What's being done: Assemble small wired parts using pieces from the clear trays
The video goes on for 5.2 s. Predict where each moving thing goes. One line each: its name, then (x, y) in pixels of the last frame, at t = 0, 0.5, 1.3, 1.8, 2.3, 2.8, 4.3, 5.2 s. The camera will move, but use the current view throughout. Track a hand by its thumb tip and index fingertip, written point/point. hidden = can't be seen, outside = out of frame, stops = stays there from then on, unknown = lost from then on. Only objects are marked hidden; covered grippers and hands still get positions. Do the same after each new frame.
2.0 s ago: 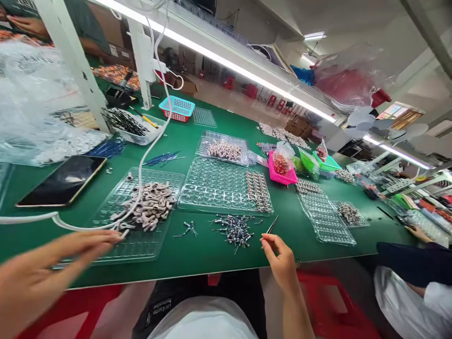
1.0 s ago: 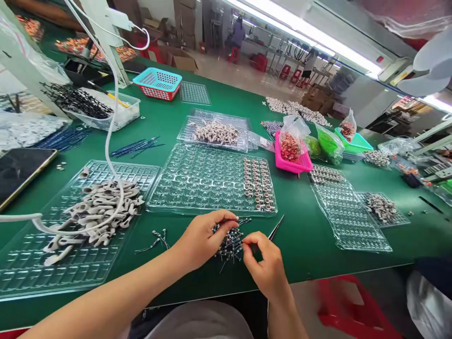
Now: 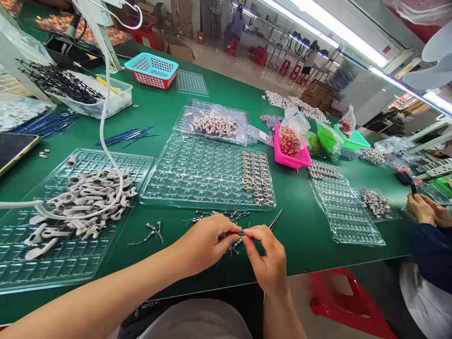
small wired circuit part: (241, 234) (244, 234) (242, 239) (250, 241) (253, 239) (254, 241) (253, 234) (253, 236)
white earbud shell: hidden hidden hidden hidden hidden (247, 183) (247, 238) (246, 231)
left hand: (236, 234)/(244, 235) (238, 233)/(242, 237) (243, 240)/(236, 245) (251, 250)/(242, 252) (248, 192)/(245, 190) (248, 186)/(244, 189) (250, 246)/(255, 241) (248, 232)/(248, 231)
right hand: (248, 240)/(244, 234) (250, 239)/(248, 234) (250, 247)/(248, 244) (257, 252)/(255, 254) (264, 248)/(262, 248) (263, 250)/(262, 251) (262, 242)/(258, 242) (264, 248)/(261, 246)

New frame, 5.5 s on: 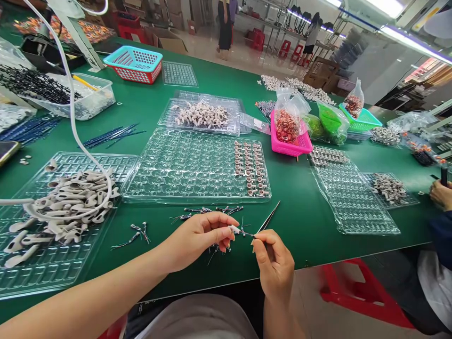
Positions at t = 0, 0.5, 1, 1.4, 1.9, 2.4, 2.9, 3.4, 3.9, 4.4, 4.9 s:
small wired circuit part: (244, 233) (244, 234) (243, 237) (241, 239) (244, 242) (243, 244) (243, 243) hidden hidden hidden hidden
white earbud shell: (234, 229) (236, 230) (239, 236) (239, 238) (242, 242) (241, 244) (243, 244) (29, 196) hidden hidden hidden
white earbud shell: hidden hidden hidden hidden hidden hidden hidden hidden hidden (239, 169) (226, 219)
left hand: (234, 230)/(238, 228) (235, 232)/(239, 229) (231, 239)/(240, 235) (231, 240)/(241, 237) (234, 245)/(243, 242) (235, 246)/(243, 245) (237, 248)/(242, 244) (55, 193)/(64, 183) (215, 177)/(218, 174) (240, 173)/(237, 176) (230, 222)/(230, 221)
right hand: (257, 244)/(253, 243) (255, 246)/(251, 243) (250, 246)/(247, 246) (247, 247)/(244, 244) (250, 249)/(248, 242) (249, 250)/(246, 246) (248, 253)/(249, 240) (249, 250)/(247, 240) (250, 248)/(246, 242) (254, 250)/(248, 243) (247, 236)/(245, 235)

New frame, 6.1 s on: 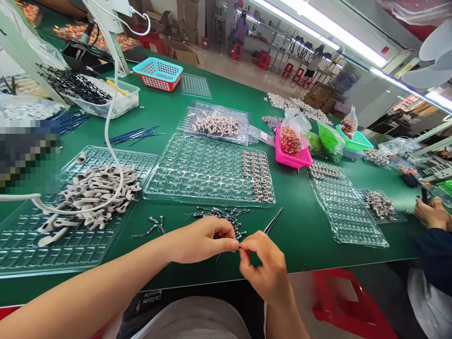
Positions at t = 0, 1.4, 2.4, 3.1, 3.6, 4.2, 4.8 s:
small wired circuit part: (239, 247) (247, 245) (247, 235) (247, 233) (248, 233) (248, 235) (245, 237)
white earbud shell: hidden hidden (229, 226) (238, 230) (241, 230) (240, 230) (239, 234)
left hand: (242, 245)/(231, 253) (244, 243)/(238, 251) (236, 231)/(240, 232) (239, 230)/(250, 231) (244, 235)/(251, 232) (243, 235)/(246, 230) (239, 236)/(244, 234)
right hand: (245, 250)/(240, 253) (256, 245)/(252, 252) (262, 242)/(261, 246) (261, 243)/(259, 242) (257, 245)/(256, 242) (255, 246)/(254, 243) (251, 243)/(248, 246)

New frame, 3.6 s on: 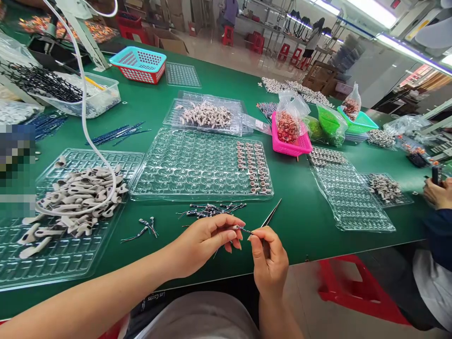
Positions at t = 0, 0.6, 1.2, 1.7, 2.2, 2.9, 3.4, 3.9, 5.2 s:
small wired circuit part: (243, 229) (243, 231) (241, 233) (239, 236) (243, 235) (241, 240) (242, 240) hidden hidden
white earbud shell: (234, 227) (234, 227) (234, 231) (235, 235) (238, 235) (239, 240) (240, 240) (71, 187) hidden
left hand: (237, 232)/(246, 228) (237, 232)/(240, 226) (234, 233)/(239, 230) (234, 235)/(240, 236) (236, 238)/(241, 235) (238, 241)/(244, 240) (239, 240)/(244, 237) (87, 191)/(90, 180) (243, 175)/(239, 178)
right hand: (254, 240)/(252, 237) (252, 241)/(250, 239) (248, 239)/(245, 242) (244, 240)/(242, 243) (245, 244)/(246, 237) (245, 244)/(243, 241) (247, 247)/(247, 238) (249, 243)/(244, 237) (257, 238)/(250, 232)

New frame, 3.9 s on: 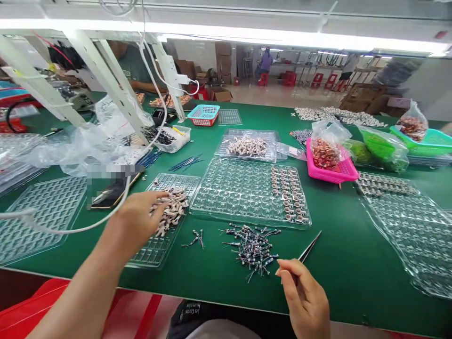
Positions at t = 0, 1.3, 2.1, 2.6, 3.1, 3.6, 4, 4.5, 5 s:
small wired circuit part: (272, 258) (280, 257) (265, 261) (266, 265) (266, 264) (267, 268) (271, 262) stops
white earbud shell: hidden (271, 195) (245, 244) (246, 250) (247, 250) (249, 252) (254, 249) (257, 250) (257, 251)
left hand: (171, 203)/(172, 196) (277, 200)/(273, 203) (264, 251)/(257, 256) (265, 261)/(255, 269) (267, 259)/(257, 264) (267, 262)/(258, 267) (260, 252)/(270, 256) (264, 258)/(259, 255) (264, 259)/(261, 251)
right hand: (284, 274)/(279, 265) (292, 269)/(285, 260) (276, 273)/(270, 267) (272, 276)/(270, 264) (273, 276)/(270, 273) (275, 277)/(273, 274) (280, 276)/(279, 273) stops

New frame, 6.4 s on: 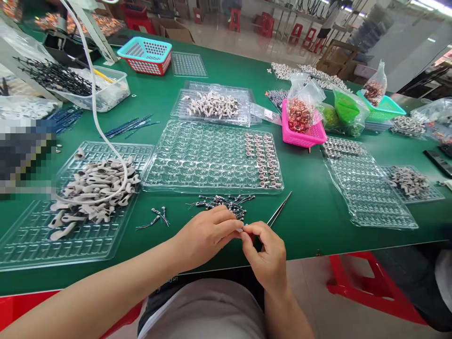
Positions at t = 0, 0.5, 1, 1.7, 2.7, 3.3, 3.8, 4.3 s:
white earbud shell: hidden hidden hidden hidden hidden (249, 150) (227, 194) (216, 211)
left hand: (239, 232)/(244, 230) (237, 231)/(243, 229) (238, 233)/(247, 232) (240, 235)/(244, 232) (189, 195)/(196, 191) (255, 152)/(250, 151) (231, 192)/(230, 188) (225, 201)/(219, 214)
right hand: (245, 236)/(242, 234) (250, 236)/(247, 232) (249, 238)/(247, 233) (247, 237)/(245, 234) (244, 241)/(241, 235) (249, 241)/(244, 238) (256, 239)/(253, 235) (248, 234)/(244, 237)

